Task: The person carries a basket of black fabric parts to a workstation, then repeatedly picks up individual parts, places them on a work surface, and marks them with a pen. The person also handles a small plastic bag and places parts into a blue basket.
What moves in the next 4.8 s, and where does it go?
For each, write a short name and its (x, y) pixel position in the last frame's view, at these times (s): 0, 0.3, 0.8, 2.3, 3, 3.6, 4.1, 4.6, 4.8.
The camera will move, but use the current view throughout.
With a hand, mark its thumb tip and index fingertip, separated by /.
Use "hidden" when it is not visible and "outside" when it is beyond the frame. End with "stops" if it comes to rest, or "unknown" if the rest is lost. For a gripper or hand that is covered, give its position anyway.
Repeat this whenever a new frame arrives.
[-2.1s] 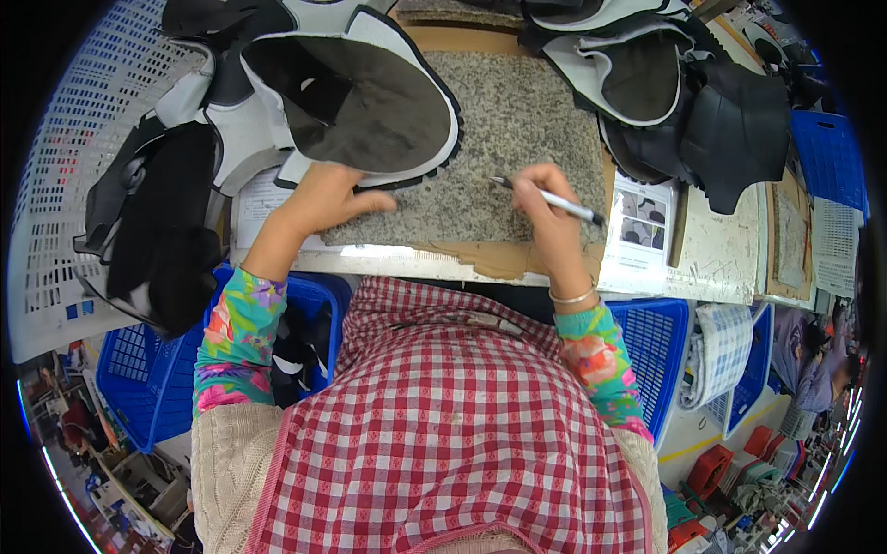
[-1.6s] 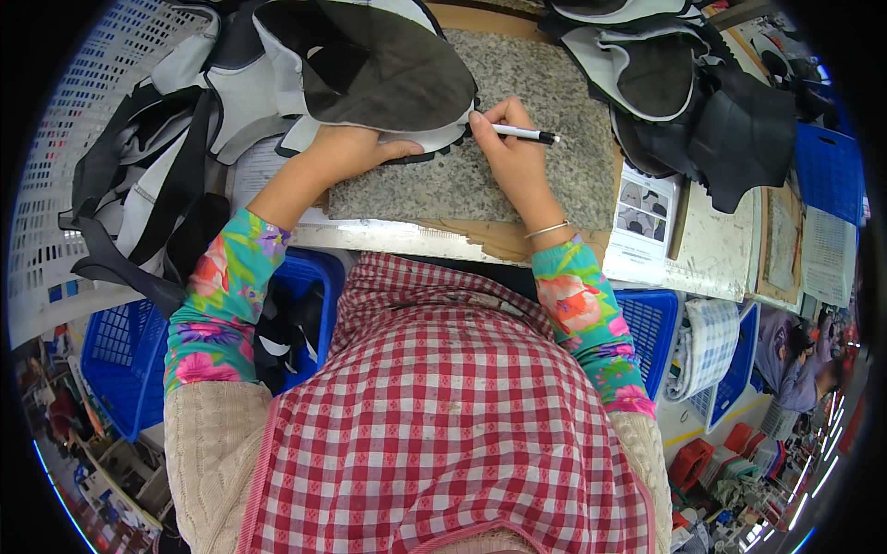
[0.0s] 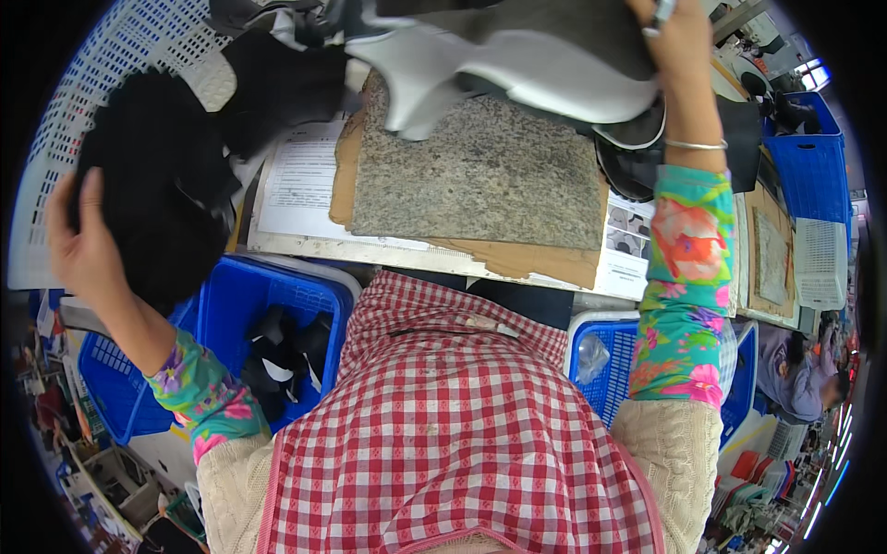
white pen with black cap: (663, 12) (737, 135) (761, 226) (615, 176) (503, 64) (631, 258) (601, 203) (595, 194) (611, 215)
black and grey shoe upper: (534, 55) (677, 100) (696, 123) (696, 123) (696, 123) (696, 123) (667, 173) (646, 163) (657, 169)
black and grey shoe upper: (155, 187) (230, 21) (412, 124) (406, 116) outside (730, 160) stops
black and grey shoe upper: (423, 90) (423, 90) (423, 90) (423, 90) (527, 114) (473, 140) (499, 51) hidden hidden
right hand: outside (717, 104)/(725, 115) (767, 191)/(776, 183) (568, 126)/(550, 116) (512, 37)/(520, 33) (627, 215)/(636, 219) (591, 186)/(612, 171) (586, 179)/(606, 164) (598, 202)/(617, 187)

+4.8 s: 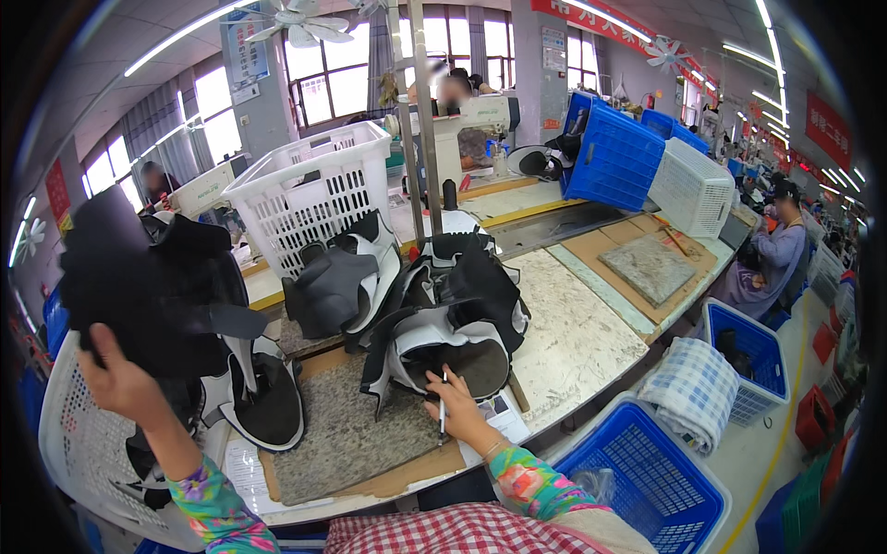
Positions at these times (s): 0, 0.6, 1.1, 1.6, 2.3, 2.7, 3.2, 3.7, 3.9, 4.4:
white pen with black cap: (442, 409) (491, 450) (492, 456) (522, 462) (521, 459) (503, 460) (430, 449) (380, 442) (380, 441) (398, 433)
black and grey shoe upper: (155, 298) (292, 401) (296, 407) (296, 407) (296, 407) (296, 407) (298, 423) (308, 423) (310, 424) (297, 411)
left hand: (102, 325)/(94, 329) (325, 485)/(318, 467) outside/(388, 538) outside/(490, 543) outside/(468, 548) (191, 551)/outside (348, 465)/(337, 451) (342, 442)/(332, 434) (342, 441)/(333, 434) (328, 426)/(313, 408)
right hand: (428, 407)/(430, 388) (480, 435)/(478, 427) (479, 437)/(477, 432) (511, 440)/(511, 435) (509, 441)/(508, 436) (493, 442)/(489, 439) (396, 450)/(391, 448) (356, 449)/(367, 449) (355, 450)/(367, 449) (368, 438)/(377, 442)

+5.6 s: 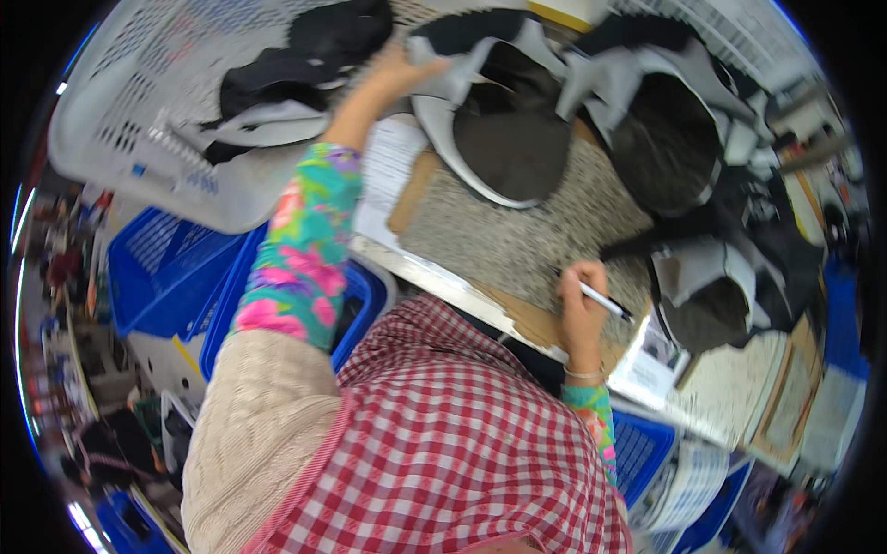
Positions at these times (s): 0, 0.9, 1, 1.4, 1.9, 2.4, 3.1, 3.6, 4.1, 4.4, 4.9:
white pen with black cap: (597, 296) (592, 297) (589, 296) (590, 263) (643, 241) (576, 259) (587, 286) (568, 280) (554, 275) (555, 275) (574, 297)
black and grey shoe upper: (496, 111) (529, 125) stops
black and grey shoe upper: (277, 80) (294, 76) (294, 57) outside (534, 178) (550, 188) (547, 184) (542, 194) (539, 196) (540, 195) (546, 178)
left hand: (452, 64)/(406, 47) (254, 77)/(265, 61) (249, 52)/(257, 40) (208, 9)/outside (445, 24)/(464, 3) (503, 261)/(528, 212) (549, 212)/(549, 197) (554, 213)/(556, 200) (554, 217)/(555, 205) (555, 218)/(554, 203) (529, 142)/(559, 150)
right hand: (567, 271)/(568, 273) (561, 270)/(554, 273) (561, 269)/(553, 269) (574, 243)/(566, 212) (616, 221)/(633, 199) (575, 242)/(601, 223) (553, 256)/(555, 258) (528, 256)/(541, 269) (517, 251)/(530, 263) (516, 253)/(529, 265) (534, 268)/(544, 281)

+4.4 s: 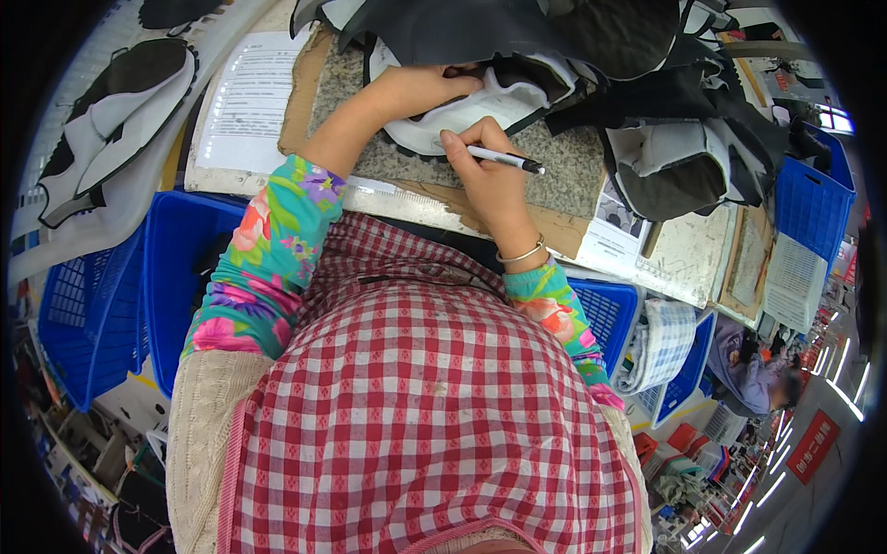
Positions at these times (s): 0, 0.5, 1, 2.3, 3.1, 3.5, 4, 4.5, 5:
white pen with black cap: (496, 157) (524, 178) (525, 183) (626, 37) (547, 98) (587, 63) (525, 169) (510, 143) (503, 139)
black and grey shoe upper: (457, 69) (470, 43) hidden outside (555, 26) outside hidden hidden hidden
black and grey shoe upper: (177, 12) (177, 12) (177, 12) hidden outside (379, 93) (373, 69) (381, 85) (375, 80)
left hand: (480, 91)/(474, 76) (442, 5)/(480, 12) unknown
right hand: (442, 140)/(461, 150) (468, 153)/(483, 166) (473, 161)/(484, 170) outside (503, 100)/(466, 98) (566, 20)/(522, 9) (476, 145)/(489, 149) (464, 121)/(482, 139) (454, 121)/(473, 136)

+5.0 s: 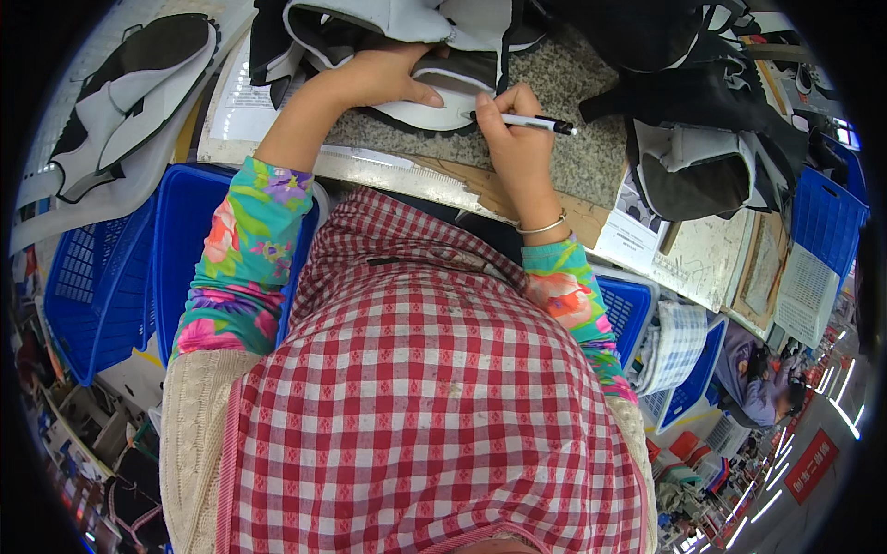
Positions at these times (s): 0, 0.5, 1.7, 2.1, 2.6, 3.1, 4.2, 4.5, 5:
white pen with black cap: (524, 120) (572, 143) (493, 73) (631, 92) (599, 131) (645, 112) (530, 141) (542, 138) (628, 184)
black and grey shoe upper: hidden (574, 13) outside outside outside stops
black and grey shoe upper: (395, 55) (301, 21) hidden hidden hidden hidden hidden hidden hidden
black and grey shoe upper: (134, 97) (134, 97) (136, 91) (394, 52) (428, 109) (392, 44) (393, 70) (393, 68) (388, 36)
left hand: (437, 103)/(440, 52) outside (140, 106)/(136, 108) (295, 75)/(306, 53) (393, 228)/(428, 223) (458, 32)/outside (449, 87)/(448, 60) (447, 87)/(447, 60) (438, 88)/(439, 59)
right hand: (474, 99)/(493, 116) (525, 110)/(528, 128) (404, 68)/(382, 74) (617, 44)/(557, 21) (555, 76)/(536, 64) (664, 88)/(611, 44) (476, 129)/(495, 139) (483, 127)/(502, 141) (622, 200)/(618, 205)

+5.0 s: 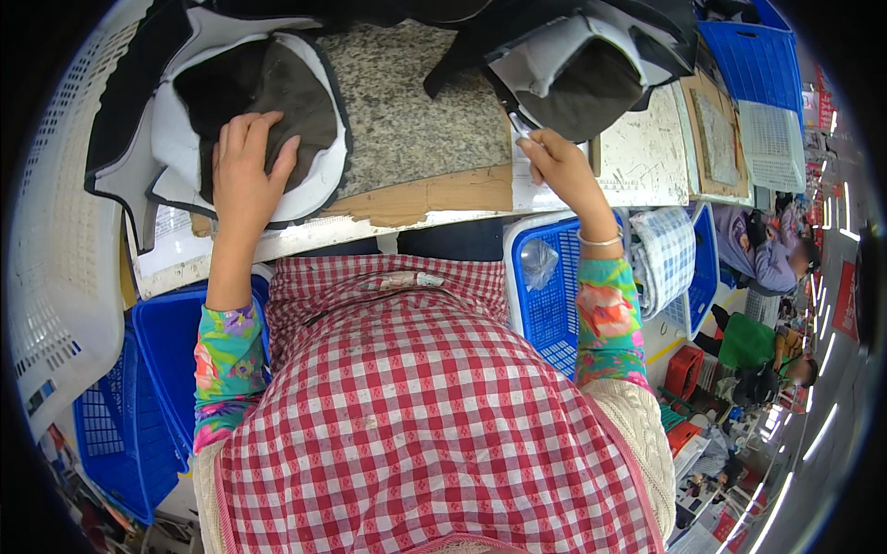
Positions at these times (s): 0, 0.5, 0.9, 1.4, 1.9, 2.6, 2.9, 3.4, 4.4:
black and grey shoe upper: (229, 122) (222, 131) (232, 129) (229, 116) (338, 112) (295, 110) (344, 138) (373, 138) (377, 193)
right hand: (521, 147)/(523, 152) (472, 77)/(478, 67) (467, 105)/(484, 76) (437, 89)/(454, 71) (376, 165)/(379, 148) (351, 150)/(360, 104) (401, 170)/(412, 150) (400, 271)/(440, 213) (548, 111)/(529, 123)

